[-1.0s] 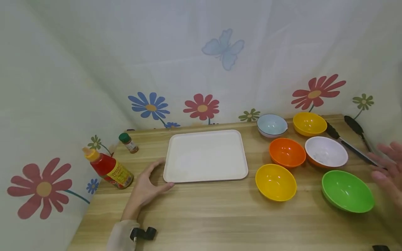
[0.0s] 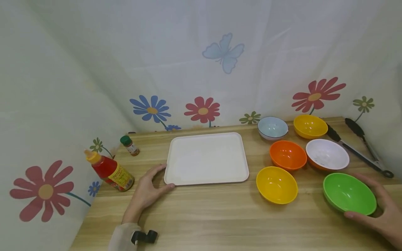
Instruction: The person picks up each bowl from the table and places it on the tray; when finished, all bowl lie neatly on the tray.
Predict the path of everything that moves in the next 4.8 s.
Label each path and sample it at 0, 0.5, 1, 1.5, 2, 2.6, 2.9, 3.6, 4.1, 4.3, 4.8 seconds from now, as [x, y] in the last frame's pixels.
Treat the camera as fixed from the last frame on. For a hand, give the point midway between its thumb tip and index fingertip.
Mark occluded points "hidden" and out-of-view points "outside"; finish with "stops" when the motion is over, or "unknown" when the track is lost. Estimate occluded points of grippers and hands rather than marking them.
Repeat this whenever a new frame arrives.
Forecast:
green plastic bowl: [349, 194] [349, 194] [354, 191] [345, 166] [309, 136] [271, 119] [255, 113] [213, 103] [190, 109] [184, 113] [177, 120]
right hand: [342, 189] [342, 190] [348, 188] [340, 165] [305, 135] [269, 119] [254, 113] [214, 104] [191, 109] [185, 113] [178, 120]

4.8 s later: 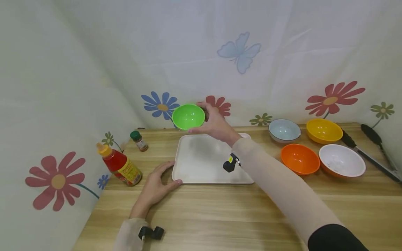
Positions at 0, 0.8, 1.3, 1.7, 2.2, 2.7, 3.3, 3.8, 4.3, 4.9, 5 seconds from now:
green plastic bowl: [188, 118] [188, 138] stops
right hand: [189, 118] [187, 137] [187, 137] [189, 136] [192, 126] [194, 106] [217, 71] [249, 71] [291, 92] [311, 142] [311, 150]

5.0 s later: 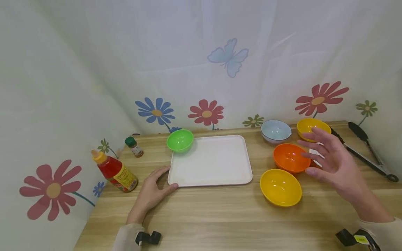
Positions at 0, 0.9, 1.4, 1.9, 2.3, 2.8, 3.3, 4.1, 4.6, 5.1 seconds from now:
yellow plastic bowl: [281, 188] [281, 188] [281, 188] [281, 188] [281, 188] [280, 190] [280, 189] [268, 160] [248, 129] [227, 113]
right hand: [300, 147] [294, 180] [287, 183] [282, 186] [279, 186] [278, 186] [280, 185] [268, 157] [248, 128] [228, 114]

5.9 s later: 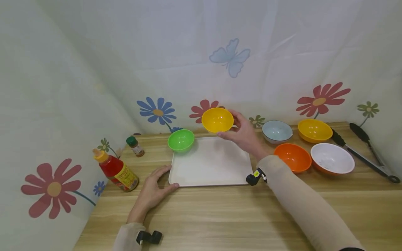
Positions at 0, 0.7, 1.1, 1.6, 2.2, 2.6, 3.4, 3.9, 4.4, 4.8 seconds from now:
yellow plastic bowl: [217, 121] [212, 138] [209, 139] stops
right hand: [218, 121] [211, 137] [210, 139] [210, 138] [213, 137] [216, 127] [243, 102] [279, 95] [323, 104] [346, 122]

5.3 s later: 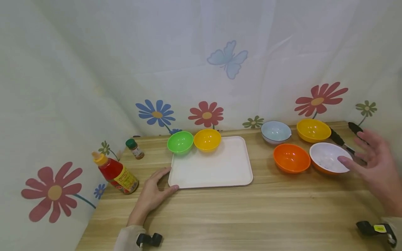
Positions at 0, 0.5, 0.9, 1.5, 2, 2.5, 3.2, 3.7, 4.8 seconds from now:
orange bowl with white interior: [330, 159] [330, 159] [330, 159] [330, 159] [331, 159] [331, 158] [334, 154] [326, 138] [272, 118]
right hand: [344, 142] [337, 149] [333, 151] [328, 156] [328, 156] [328, 157] [330, 152] [324, 137] [272, 119]

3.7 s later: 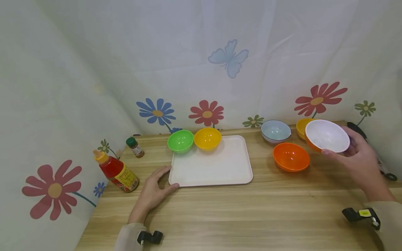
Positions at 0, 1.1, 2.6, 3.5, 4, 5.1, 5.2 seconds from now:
orange bowl with white interior: [327, 137] [273, 117] [241, 128] [239, 136] stops
right hand: [324, 137] [272, 118] [240, 128] [237, 136] stops

